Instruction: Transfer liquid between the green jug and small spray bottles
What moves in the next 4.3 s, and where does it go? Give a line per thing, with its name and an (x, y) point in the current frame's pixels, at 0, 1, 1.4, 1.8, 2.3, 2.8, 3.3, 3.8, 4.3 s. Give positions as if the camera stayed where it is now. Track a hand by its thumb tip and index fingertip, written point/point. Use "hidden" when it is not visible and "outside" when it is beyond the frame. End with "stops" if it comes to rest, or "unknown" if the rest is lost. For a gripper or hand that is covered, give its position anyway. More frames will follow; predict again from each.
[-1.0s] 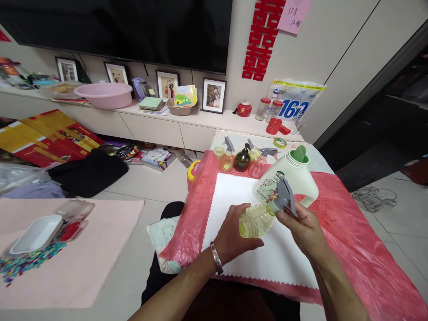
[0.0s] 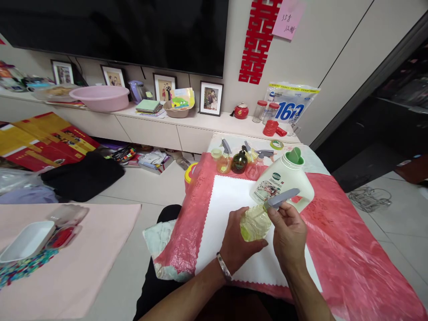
grey and green trigger spray head: (280, 199) (278, 197) (281, 200) (279, 201) (272, 195) (277, 193) (274, 192) (270, 190) (274, 195)
left hand: (264, 244)/(249, 209) (267, 247)/(250, 207) (268, 254)/(255, 213) (268, 250)/(254, 212) (269, 252)/(254, 212) (272, 249)/(255, 211) (270, 243)/(253, 207) (268, 240)/(251, 207) (268, 245)/(253, 210)
right hand: (269, 209)/(272, 201) (276, 201)/(268, 190) (276, 208)/(264, 192) (275, 208)/(267, 193) (281, 211)/(271, 192) (283, 206)/(285, 179) (278, 205)/(291, 181) (273, 207)/(293, 188) (271, 209)/(294, 187)

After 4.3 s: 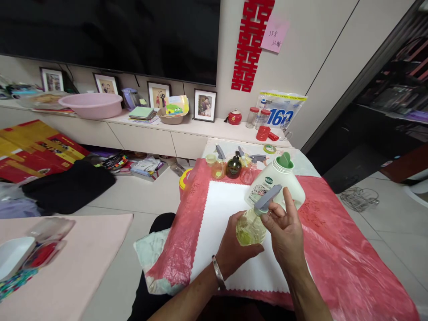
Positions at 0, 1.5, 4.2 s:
yellow translucent spray bottle: (251, 228) (293, 266) (306, 182)
grey and green trigger spray head: (266, 199) (324, 236) (318, 170)
left hand: (263, 249)/(247, 215) (274, 279)/(272, 223) (220, 172)/(210, 161)
right hand: (264, 213)/(286, 190) (295, 299)/(287, 235) unknown

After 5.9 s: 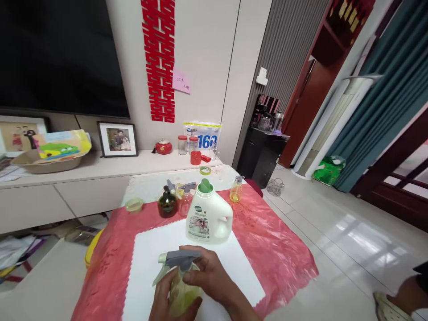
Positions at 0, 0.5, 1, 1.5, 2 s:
yellow translucent spray bottle: (183, 294) (183, 296) (183, 298) (166, 292) (165, 272)
grey and green trigger spray head: (178, 260) (184, 266) (200, 251) (231, 223) (204, 282)
right hand: (178, 288)/(179, 251) (184, 279)/(189, 240) (189, 265)/(193, 236) (227, 232)/(223, 218) (209, 275)/(210, 266)

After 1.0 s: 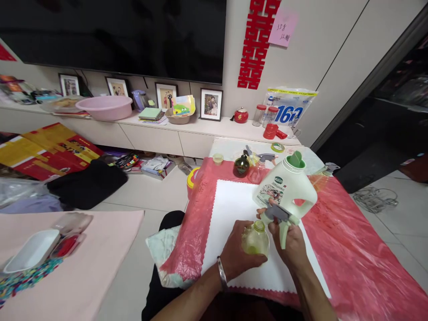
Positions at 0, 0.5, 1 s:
yellow translucent spray bottle: (255, 241) (240, 228) (238, 214)
grey and green trigger spray head: (280, 217) (329, 210) (266, 241)
left hand: (264, 261)/(255, 227) (246, 239)/(238, 213) (246, 220)/(234, 201)
right hand: (271, 222)/(272, 201) (322, 217)/(316, 200) (273, 239)/(274, 233)

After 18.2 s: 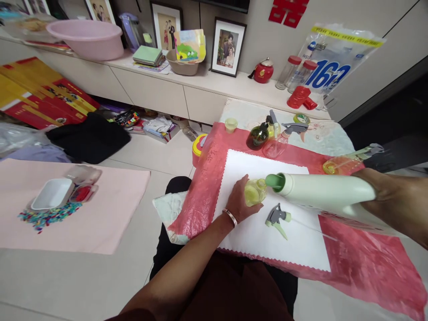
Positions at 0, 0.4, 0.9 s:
pale green detergent jug: (328, 194) (352, 182) (302, 161)
right hand: (351, 202)/(358, 184) (388, 179)/(381, 172) (323, 162)/(320, 167)

